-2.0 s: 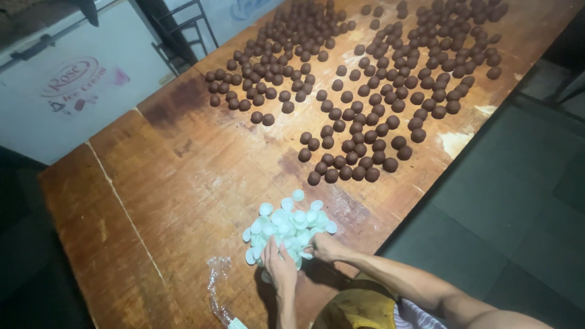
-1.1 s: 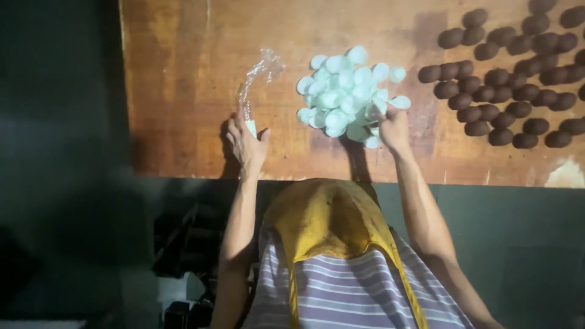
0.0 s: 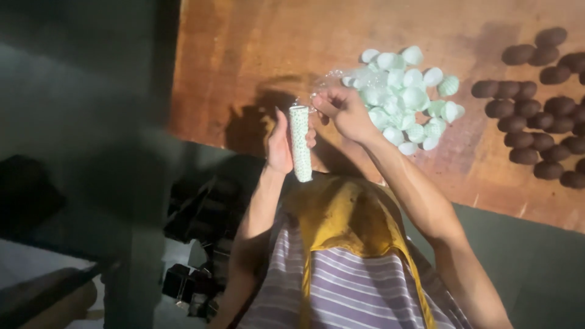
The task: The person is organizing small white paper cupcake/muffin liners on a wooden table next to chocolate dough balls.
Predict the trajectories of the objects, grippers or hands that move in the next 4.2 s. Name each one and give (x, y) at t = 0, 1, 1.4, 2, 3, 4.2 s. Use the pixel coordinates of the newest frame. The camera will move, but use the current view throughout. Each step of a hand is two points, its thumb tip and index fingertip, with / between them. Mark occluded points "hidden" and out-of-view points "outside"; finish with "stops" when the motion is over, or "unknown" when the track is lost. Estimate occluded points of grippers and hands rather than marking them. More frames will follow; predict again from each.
stack of paper liners in clear plastic sleeve: (301, 143) (285, 144) (299, 106) (326, 122) stops
small stack of paper liners: hidden (322, 109) (369, 152) (393, 144) (422, 146) (434, 135)
small stack of paper liners: hidden hidden hidden (366, 157) (383, 170) (383, 170)
left hand: (281, 115)/(304, 111) (294, 119)/(298, 112) (306, 103)/(289, 86) (358, 146)/(350, 133) (416, 142)/(416, 140) (439, 133)/(432, 122)
right hand: (316, 100)/(314, 108) (328, 119)/(328, 114) (368, 161)/(371, 153) (390, 155)/(394, 153) (424, 150)/(423, 152) (432, 134)/(424, 136)

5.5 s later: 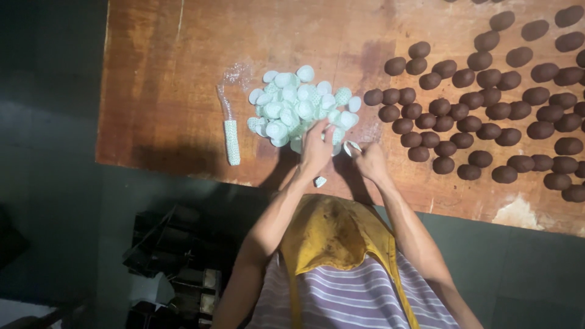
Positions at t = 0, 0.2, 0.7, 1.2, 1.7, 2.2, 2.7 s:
left hand: (337, 131)/(333, 122) (345, 142)/(338, 128) (341, 146)/(341, 139) (336, 144)/(338, 135) (334, 140)/(336, 132) (330, 137)/(326, 121) (329, 129)/(317, 108)

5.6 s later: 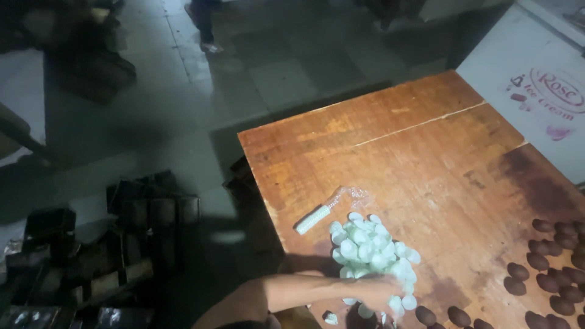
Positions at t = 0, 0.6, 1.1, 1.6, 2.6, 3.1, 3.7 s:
small stack of paper liners: (331, 318) (331, 318) (331, 318) (331, 318) (341, 323) outside (360, 323)
left hand: (396, 316)/(403, 299) (394, 323)/(402, 318) (409, 300)/(415, 275) (407, 290)/(404, 289) (355, 327)/(357, 320) (368, 328)/(365, 327) (371, 319)/(369, 319)

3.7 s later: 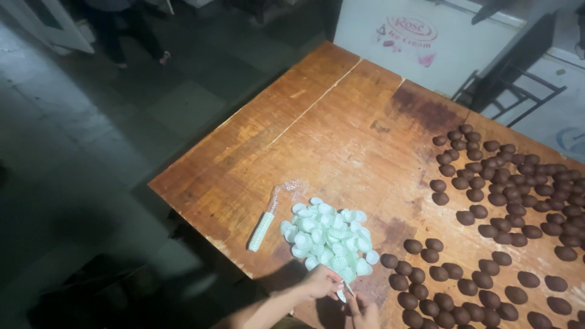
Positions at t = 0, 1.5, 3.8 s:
small stack of paper liners: (346, 291) (355, 284) (361, 276)
left hand: (345, 284)/(344, 284) (353, 273)/(349, 278) (359, 269)/(360, 267)
right hand: (347, 294)/(343, 299) (356, 283)/(350, 283) (363, 270)/(359, 279)

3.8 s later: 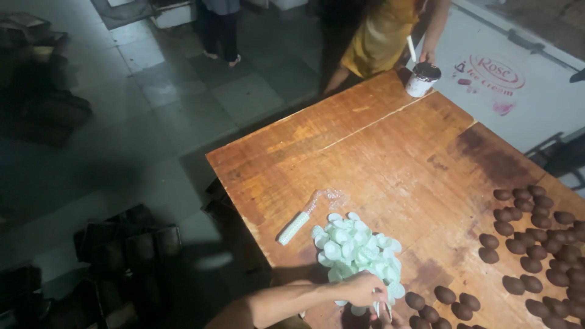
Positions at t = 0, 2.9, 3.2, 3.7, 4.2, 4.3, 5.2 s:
left hand: (384, 300)/(385, 299) (393, 301)/(395, 300) (397, 299)/(399, 286) (389, 306)/(393, 294) (391, 295)/(394, 294) (391, 282)/(395, 278) (385, 291)/(395, 277)

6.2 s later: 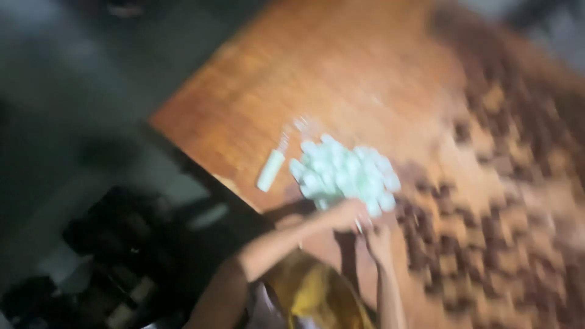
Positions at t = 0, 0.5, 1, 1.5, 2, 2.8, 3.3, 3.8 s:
stack of paper liners in clear plastic sleeve: (271, 170) (271, 170) (261, 139) (313, 183) (317, 210) (309, 197) (239, 128) (243, 163)
small stack of paper liners: hidden hidden hidden hidden hidden hidden (342, 195) (347, 213)
left hand: (364, 225)/(367, 217) (343, 177)/(342, 155) (268, 148)/(262, 135) (317, 193)/(311, 166) (318, 192)/(333, 194) (315, 207)/(319, 185) (255, 125)/(240, 113) (317, 179)/(312, 172)
right hand: (362, 219)/(358, 225) (362, 197)/(366, 192) (361, 202)/(369, 193) (332, 191)/(334, 176) (349, 206)/(347, 207) (324, 209)/(327, 195) (348, 196)/(347, 192) (351, 214)/(350, 214)

